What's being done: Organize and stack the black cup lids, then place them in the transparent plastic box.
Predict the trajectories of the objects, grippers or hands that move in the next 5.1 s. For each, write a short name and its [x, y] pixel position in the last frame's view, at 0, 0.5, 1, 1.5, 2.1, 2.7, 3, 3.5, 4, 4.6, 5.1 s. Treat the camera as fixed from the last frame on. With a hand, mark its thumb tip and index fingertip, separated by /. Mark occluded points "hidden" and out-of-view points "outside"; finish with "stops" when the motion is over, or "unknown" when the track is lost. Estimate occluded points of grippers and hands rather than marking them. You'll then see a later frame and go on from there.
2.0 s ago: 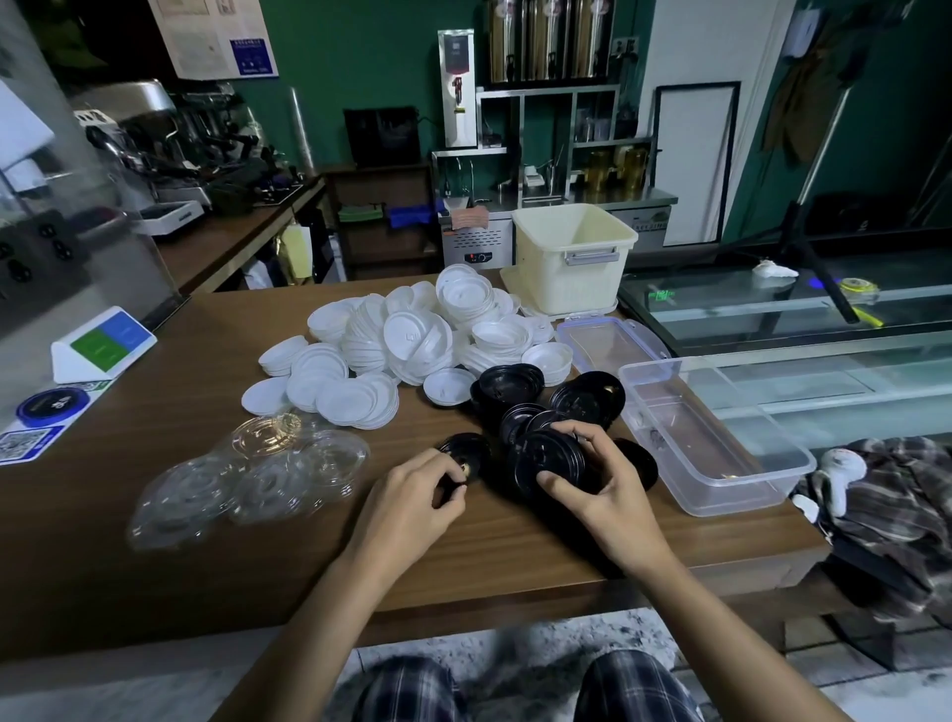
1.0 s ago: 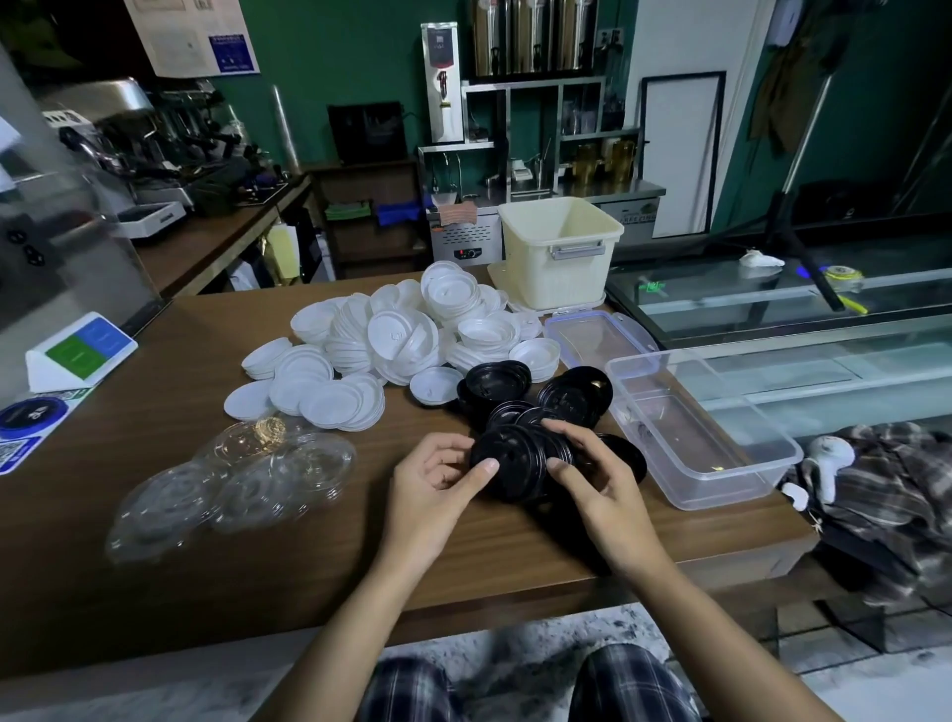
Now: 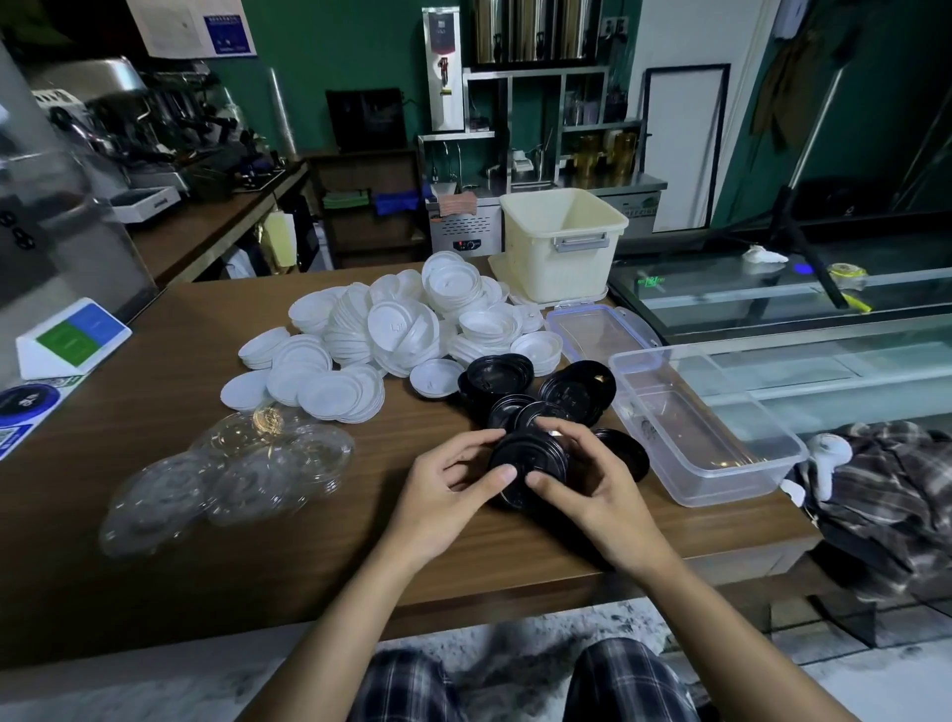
stack of black cup lids: [530, 466] [566, 434] [590, 424] [556, 440] [535, 444] [520, 452] [533, 456] [519, 443] [529, 442] [512, 455] [527, 449]
black cup lid: [512, 412] [512, 412] [529, 431] [486, 436] [503, 450] [516, 453] hidden hidden hidden hidden hidden
black cup lid: hidden hidden hidden hidden hidden hidden [465, 462] [435, 438] [489, 434] [502, 456] hidden
left hand: [511, 466]/[505, 430] [506, 435]/[512, 417] [550, 454]/[532, 385] [500, 459]/[477, 395] [536, 481]/[514, 405] [502, 445]/[501, 404] [472, 489]/[469, 469] [425, 458]/[421, 441] [476, 445]/[471, 418] [490, 453]/[485, 426] [474, 423]/[479, 405]
right hand: [529, 480]/[533, 428] [563, 448]/[577, 396] [582, 441]/[596, 391] [551, 451]/[548, 405] [528, 447]/[532, 406] [524, 455]/[528, 413] [531, 461]/[536, 423] [517, 446]/[524, 408] [534, 442]/[522, 408] [519, 455]/[513, 422] [522, 450]/[527, 414]

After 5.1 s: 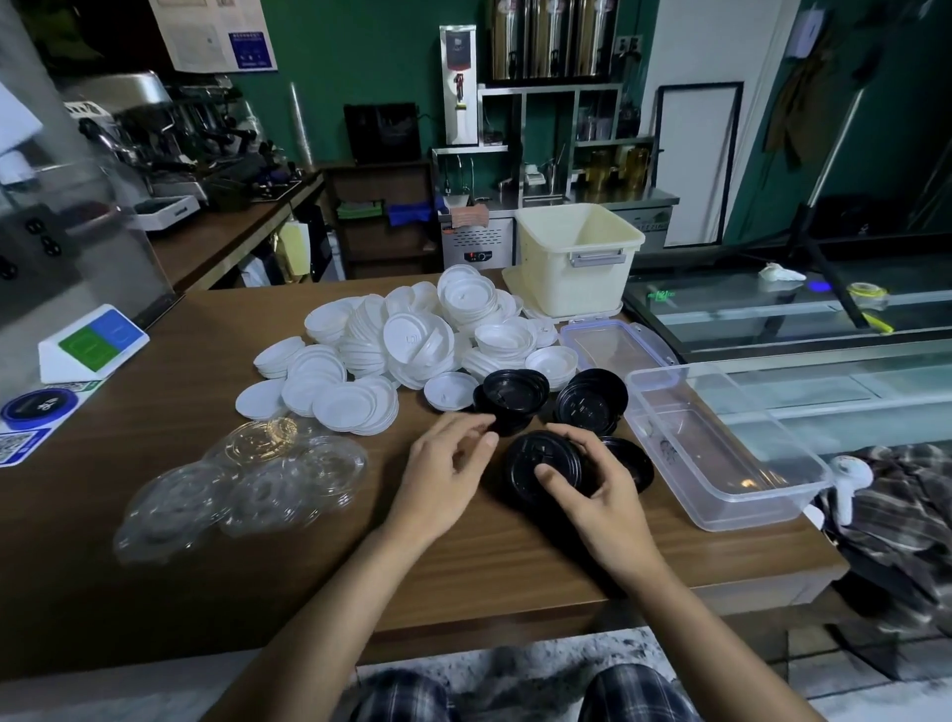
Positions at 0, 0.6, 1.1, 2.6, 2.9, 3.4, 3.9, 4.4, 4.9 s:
stack of black cup lids: [544, 467] [545, 466] [511, 457] [513, 459] [512, 457] [518, 451] [520, 451] [521, 453] [514, 460]
black cup lid: [512, 393] [487, 407] [441, 419] [508, 458] [510, 456] hidden hidden hidden hidden
black cup lid: hidden hidden hidden [459, 418] [459, 418] [448, 414] [456, 419] [472, 449] [501, 459]
left hand: [490, 439]/[495, 421] [470, 442]/[474, 432] [436, 446]/[422, 429] [494, 463]/[486, 425] [480, 452]/[477, 428] [443, 448]/[450, 438] [435, 436]/[432, 411] [434, 430]/[447, 398] [491, 465]/[485, 425]
right hand: [539, 468]/[545, 431] [536, 469]/[544, 433] [504, 460]/[510, 424] [517, 450]/[515, 420] [511, 467]/[515, 422] [516, 460]/[524, 417] [525, 454]/[526, 412] [522, 449]/[520, 415] [524, 446]/[514, 422]

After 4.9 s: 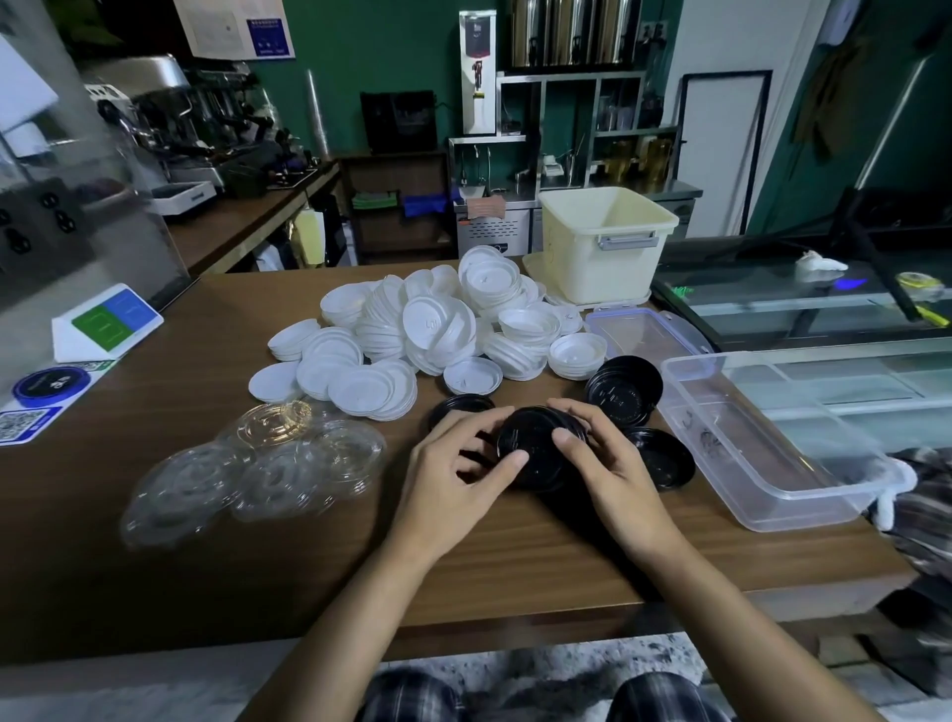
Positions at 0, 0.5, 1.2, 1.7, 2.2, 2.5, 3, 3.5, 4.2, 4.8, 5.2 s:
black cup lid: [463, 412] [463, 412] [463, 417] [478, 414] [476, 399] [505, 433] [524, 429] [529, 449] [536, 457] hidden hidden
black cup lid: hidden hidden hidden hidden hidden hidden hidden hidden [446, 426] [463, 437] [465, 429]
left hand: [518, 453]/[512, 410] [521, 451]/[516, 405] [459, 446]/[472, 423] [467, 429]/[459, 399] [451, 415]/[450, 382] [481, 423]/[484, 394] [507, 441]/[502, 407] [505, 438]/[517, 407] [523, 450]/[517, 422] [487, 429]/[481, 414] [470, 459]/[482, 441]
right hand: [554, 433]/[543, 407] [546, 441]/[545, 409] [543, 449]/[552, 407] [551, 446]/[561, 408] [553, 441]/[556, 400] [551, 435]/[544, 396] [556, 431]/[539, 406] [547, 438]/[535, 412] [540, 457]/[537, 415] [540, 452]/[543, 411] [549, 440]/[557, 404]

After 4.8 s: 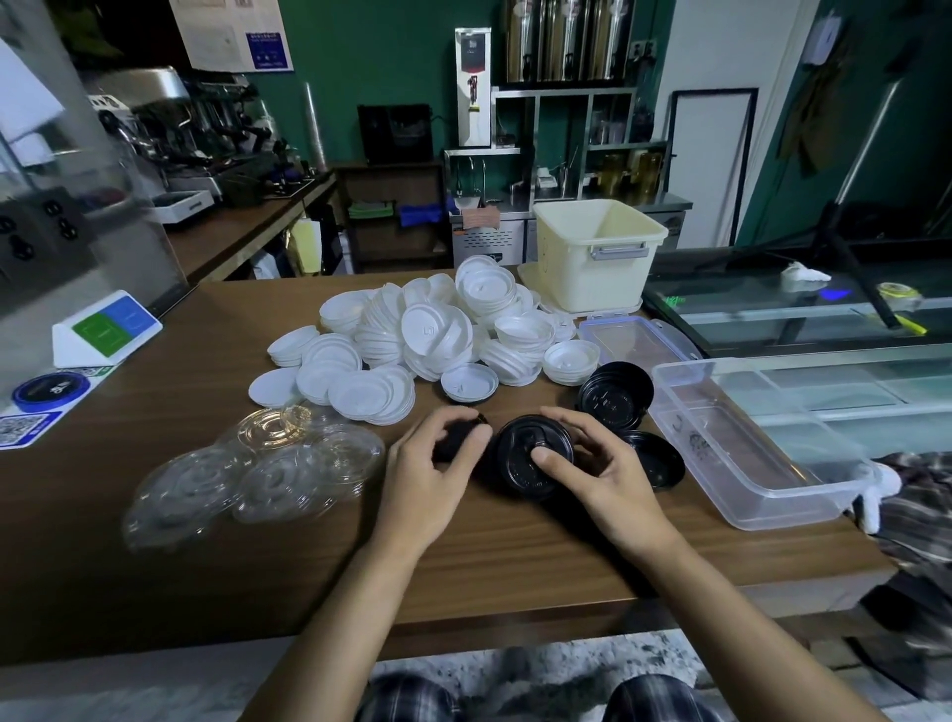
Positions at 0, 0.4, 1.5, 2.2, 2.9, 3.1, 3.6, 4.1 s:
black cup lid: [461, 439] [462, 433] [493, 426] [506, 435] [527, 450] [530, 456] [530, 460] hidden
black cup lid: hidden hidden hidden hidden [473, 430] [474, 434] [476, 443] [479, 452]
left hand: [484, 432]/[478, 417] [467, 462]/[479, 444] [468, 427]/[471, 398] [511, 450]/[479, 422] [504, 444]/[501, 430] [510, 451]/[506, 422] [518, 466]/[510, 421] [479, 470]/[483, 443]
right hand: [536, 454]/[539, 414] [544, 442]/[551, 407] [551, 447]/[546, 409] [546, 443]/[550, 403] [546, 445]/[540, 411] [554, 449]/[540, 420] [538, 463]/[538, 419] [548, 444]/[557, 409]

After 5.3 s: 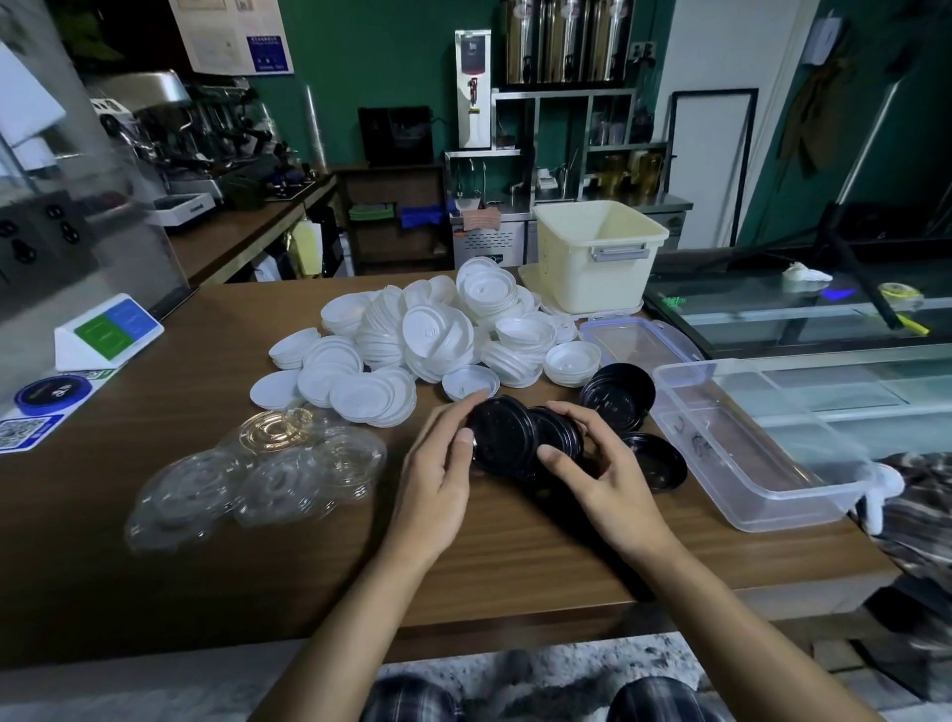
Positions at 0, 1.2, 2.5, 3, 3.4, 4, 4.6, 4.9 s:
stack of black cup lids: [549, 444] [540, 459] [535, 449] [646, 383] [649, 393] [575, 423] [565, 445] [547, 444]
black cup lid: [503, 436] [531, 456] [533, 448] hidden hidden hidden hidden hidden
black cup lid: [654, 462] [654, 462] [654, 462] [658, 465] [606, 471] [495, 422] [521, 446] [531, 442]
left hand: [463, 431]/[484, 395] [514, 454]/[522, 407] [523, 453]/[502, 407] [624, 483]/[635, 452] [610, 492]/[597, 487] [470, 431]/[469, 402] [493, 429]/[502, 408] [528, 448]/[519, 397]
right hand: [541, 449]/[546, 410] [548, 451]/[533, 418] [542, 446]/[545, 415] [651, 371]/[665, 346] [655, 384]/[669, 357] [578, 418]/[593, 392] [558, 432]/[552, 403] [563, 426]/[545, 405]

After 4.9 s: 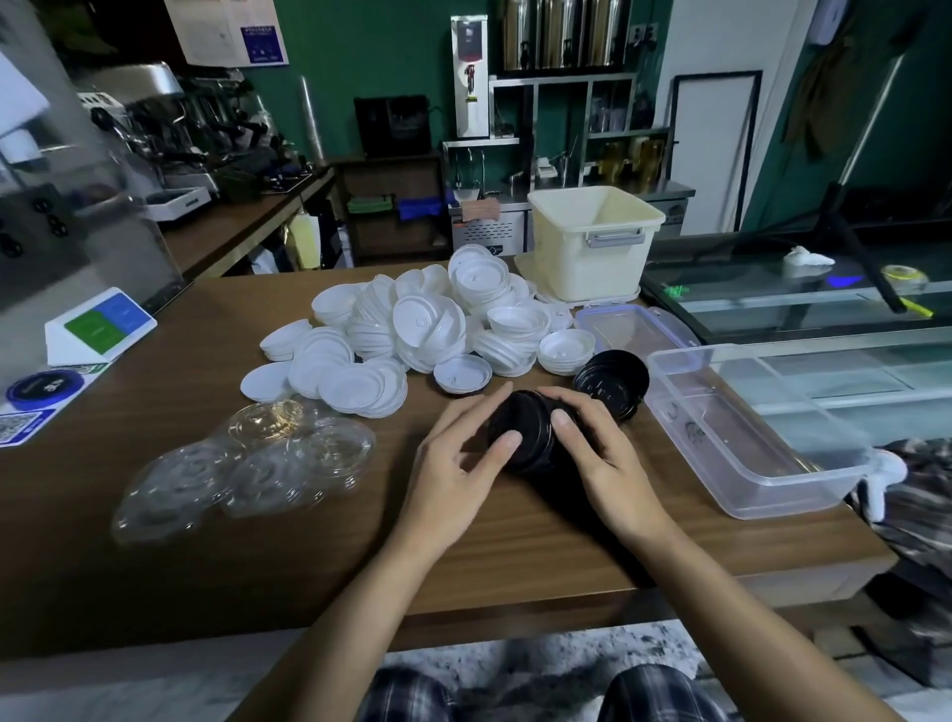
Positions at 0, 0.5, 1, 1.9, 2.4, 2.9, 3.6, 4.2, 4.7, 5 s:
stack of black cup lids: [535, 432] [539, 438] [546, 442] [609, 444] [608, 443] [546, 409] [548, 411] [536, 414] stops
black cup lid: [519, 430] [533, 438] [545, 440] hidden hidden hidden hidden hidden hidden hidden
small bunch of black cup lids: [611, 383] [611, 383] [611, 383] [611, 380] [560, 393] [474, 405] [507, 403] [514, 409] [519, 409] [528, 410]
black cup lid: hidden hidden hidden hidden [577, 372] [487, 380] [461, 383] stops
left hand: [516, 436]/[507, 385] [508, 436]/[513, 396] [525, 442]/[519, 402] [581, 386]/[566, 390] [547, 402]/[528, 409] [446, 401]/[439, 433] [512, 424]/[507, 376] [528, 430]/[496, 390] [526, 430]/[493, 410] [516, 419]/[502, 390]
right hand: [551, 414]/[534, 393] [569, 409]/[537, 395] [546, 434]/[547, 405] [611, 439]/[620, 409] [609, 440]/[613, 410] [540, 399]/[546, 379] [546, 403]/[544, 368] [556, 413]/[538, 379] [532, 412]/[533, 382] [546, 404]/[542, 377]

